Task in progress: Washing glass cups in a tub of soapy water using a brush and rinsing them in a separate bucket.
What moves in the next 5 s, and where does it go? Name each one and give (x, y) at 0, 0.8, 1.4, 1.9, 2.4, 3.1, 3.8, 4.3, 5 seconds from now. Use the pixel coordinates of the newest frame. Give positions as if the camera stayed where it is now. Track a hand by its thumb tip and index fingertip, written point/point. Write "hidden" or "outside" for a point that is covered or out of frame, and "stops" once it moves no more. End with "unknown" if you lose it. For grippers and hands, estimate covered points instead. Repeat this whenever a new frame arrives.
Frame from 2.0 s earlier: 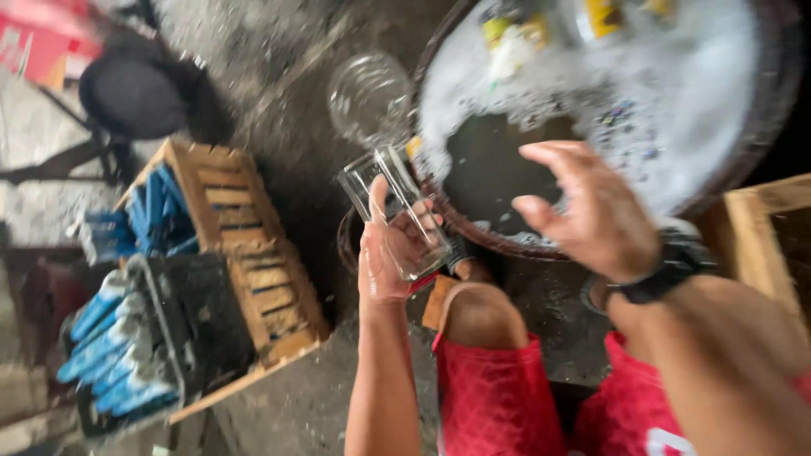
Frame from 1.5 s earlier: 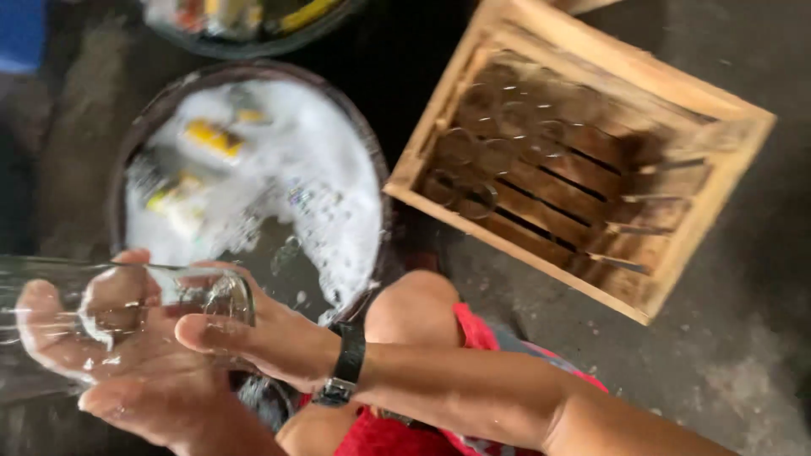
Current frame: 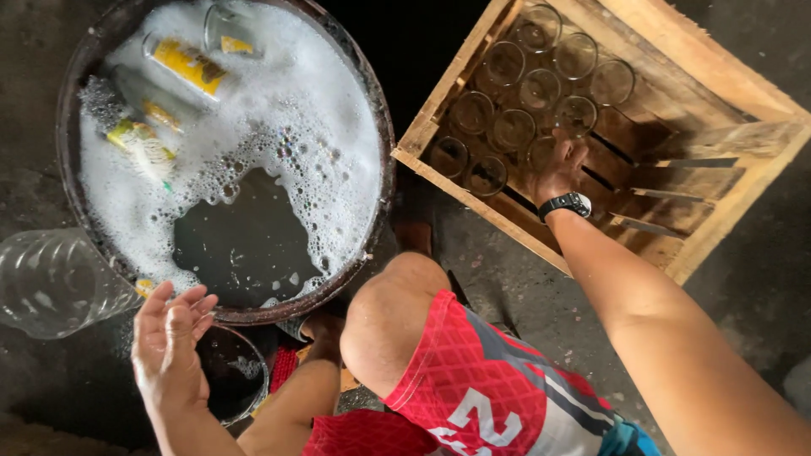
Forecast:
steel wool scrubber: (100, 98) (100, 98) (100, 98) (148, 144) (189, 183) (162, 212) (165, 212) (162, 208) (160, 221)
left hand: (178, 304)/(169, 284) (150, 281)/(128, 265) (65, 282)/(36, 288) outside (6, 288)/(0, 264) outside outside outside outside
right hand: (530, 172)/(561, 134) (420, 119)/(442, 67) (127, 136)/(93, 112) (132, 109)/(143, 109) (229, 232)/(210, 210) (265, 204)/(326, 194) (308, 196)/(313, 192) (241, 223)/(267, 220) (289, 202)/(309, 203)

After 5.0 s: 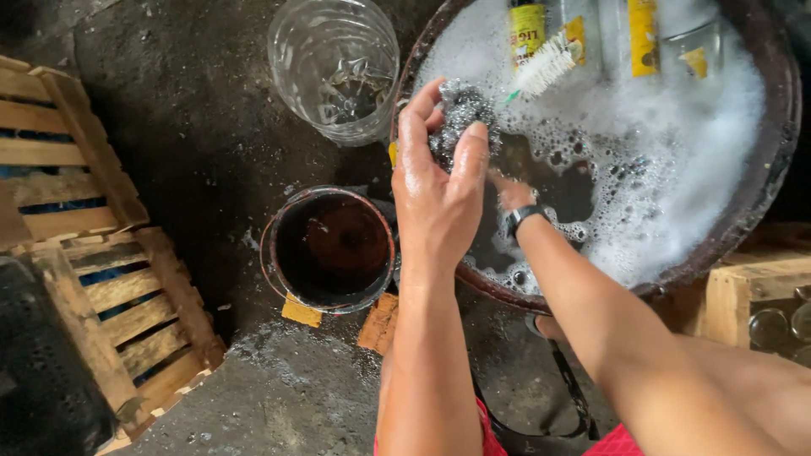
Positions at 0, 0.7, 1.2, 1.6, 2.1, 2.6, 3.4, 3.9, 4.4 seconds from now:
steel wool scrubber: (460, 119) (453, 117) (465, 114) (491, 129) (449, 183) (616, 156) (580, 146) (540, 162) (523, 121)
clear drinking glass with label scraps: hidden (562, 182) (542, 183) (588, 193) outside (775, 135) (753, 137) (734, 170) (734, 173)
left hand: (477, 132)/(443, 83) (489, 141)/(457, 95) (496, 137)/(467, 90) (531, 151)/(497, 118) (497, 205)/(484, 187) (806, 213)/outside (701, 167)/(725, 131) (768, 200)/(754, 153) (766, 167)/(732, 119)
right hand: (493, 181)/(497, 194) (554, 195)/(574, 144) (529, 199)/(552, 159) (574, 193)/(576, 162) outside outside/(747, 110) outside/(745, 87) outside/(722, 110) outside/(711, 100)

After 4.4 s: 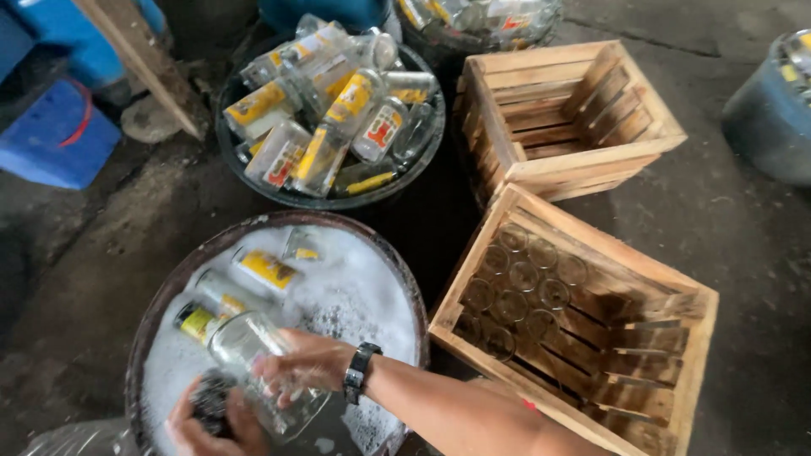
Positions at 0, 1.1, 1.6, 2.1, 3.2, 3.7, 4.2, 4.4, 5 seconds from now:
steel wool scrubber: (214, 400) hidden (249, 444) (239, 450) (202, 450) (262, 438) (212, 442) (264, 446) (234, 444)
clear drinking glass with label scraps: (269, 375) hidden (257, 382) (267, 408) (276, 408) (278, 381) (270, 402) (266, 384) (279, 385)
right hand: (260, 365)/(260, 326) (291, 356)/(288, 335) (254, 376)/(267, 341) (243, 379)/(251, 375) (231, 405)/(235, 378) (262, 367)/(256, 348) (250, 374)/(234, 375) (260, 372)/(248, 371) (270, 357)/(244, 369)

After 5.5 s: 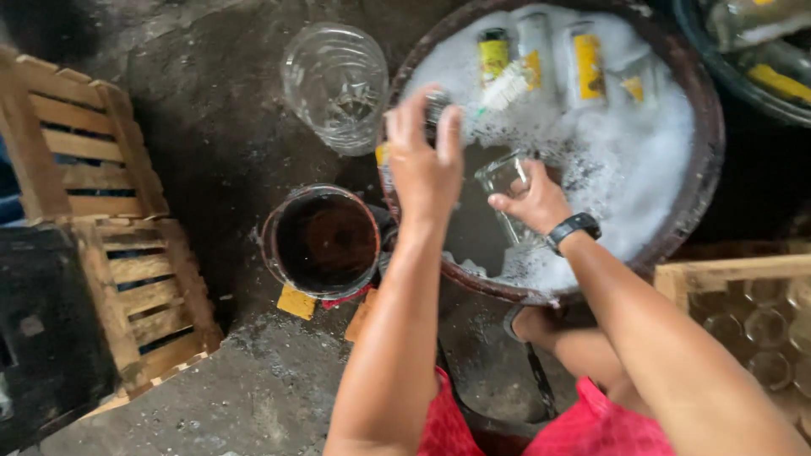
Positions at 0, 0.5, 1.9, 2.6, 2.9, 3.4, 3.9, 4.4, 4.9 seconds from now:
steel wool scrubber: (433, 115) (442, 183) (504, 232) (545, 173) (570, 180) (595, 178) (650, 162) (616, 159) (589, 155)
clear drinking glass with label scraps: (513, 196) (495, 199) (544, 193) (602, 162) (604, 155) (627, 163) (610, 155) (696, 120) (630, 118)
left hand: (452, 112)/(436, 89) (460, 194)/(446, 184) (514, 173)/(504, 198) (576, 183)/(570, 120) (598, 189)/(588, 140) (551, 151)/(567, 146) (579, 130)/(606, 126) (599, 159)/(595, 134) (572, 155)/(556, 132)
right hand: (492, 199)/(525, 162) (473, 213)/(509, 192) (520, 219)/(570, 160) (633, 182)/(594, 141) (663, 147)/(625, 115) (620, 198)/(644, 116) (685, 155)/(615, 137) (755, 126)/(675, 117) (674, 162)/(645, 114)

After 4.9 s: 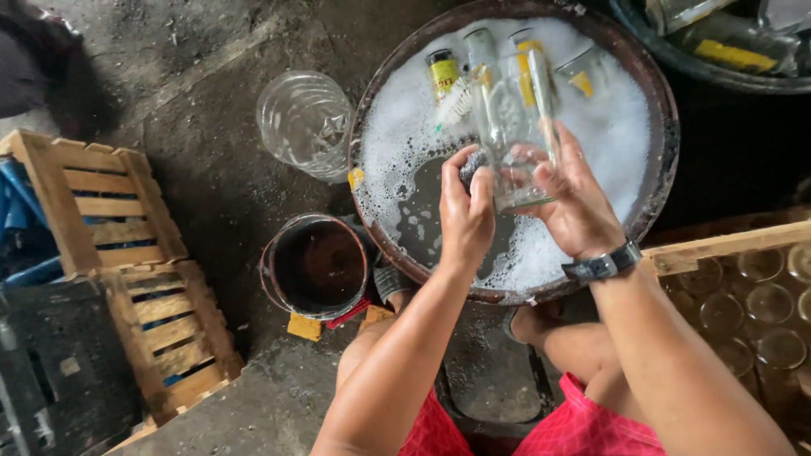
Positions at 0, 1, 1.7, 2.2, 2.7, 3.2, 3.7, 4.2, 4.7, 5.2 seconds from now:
steel wool scrubber: (475, 170) (433, 161) (374, 149) (315, 165) (337, 252) (442, 105) (504, 32) stops
clear drinking glass with label scraps: (517, 130) (591, 100) (621, 131) (606, 143) (632, 146) (663, 134) (681, 130) (671, 128) (644, 126) (640, 132)
bottle brush with green handle and white bristles: (454, 105) (454, 105) (454, 105) (454, 105) (454, 105) (454, 105) (458, 116) (525, 81) (628, 121) (728, 127)
left hand: (480, 168)/(470, 149) (438, 174)/(433, 145) (332, 143)/(347, 137) (308, 162)/(299, 155) (335, 238)/(336, 240) (422, 94)/(406, 93) (438, 162)/(437, 151) (478, 124)/(477, 107) (504, 115)/(510, 81) (640, 172)/(601, 181)
right hand: (545, 167)/(544, 122) (670, 104)/(671, 65) (657, 120)/(592, 109) (607, 132)/(591, 115) (649, 130)/(628, 121) (748, 100)/(664, 122) (783, 94)/(711, 112) (769, 107)/(694, 126) (761, 113)/(661, 124) (738, 92)/(638, 100)

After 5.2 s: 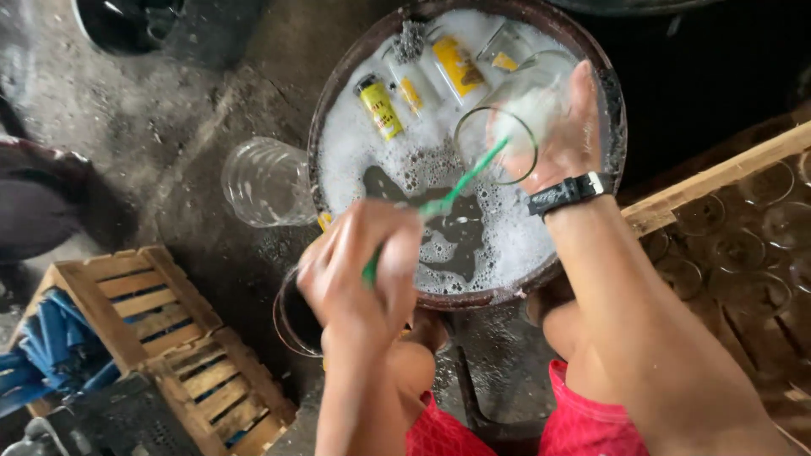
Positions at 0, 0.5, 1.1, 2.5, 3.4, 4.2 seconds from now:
clear drinking glass with label scraps: (522, 120) (502, 115) (516, 110) (509, 132) (498, 140) (527, 123)
bottle brush with green handle and white bristles: (494, 152) (386, 223) (412, 193) (408, 208) (398, 199) (410, 182)
left hand: (396, 238)/(416, 228) (254, 318)/(332, 309) (357, 267)/(365, 294) (334, 295)/(357, 316) (346, 267)/(373, 272) (363, 249)/(386, 256)
right hand: (587, 59)/(516, 86) (537, 86)/(505, 80) (563, 75)/(476, 70) (527, 86)/(489, 78) (510, 99)/(468, 90) (495, 117)/(477, 96)

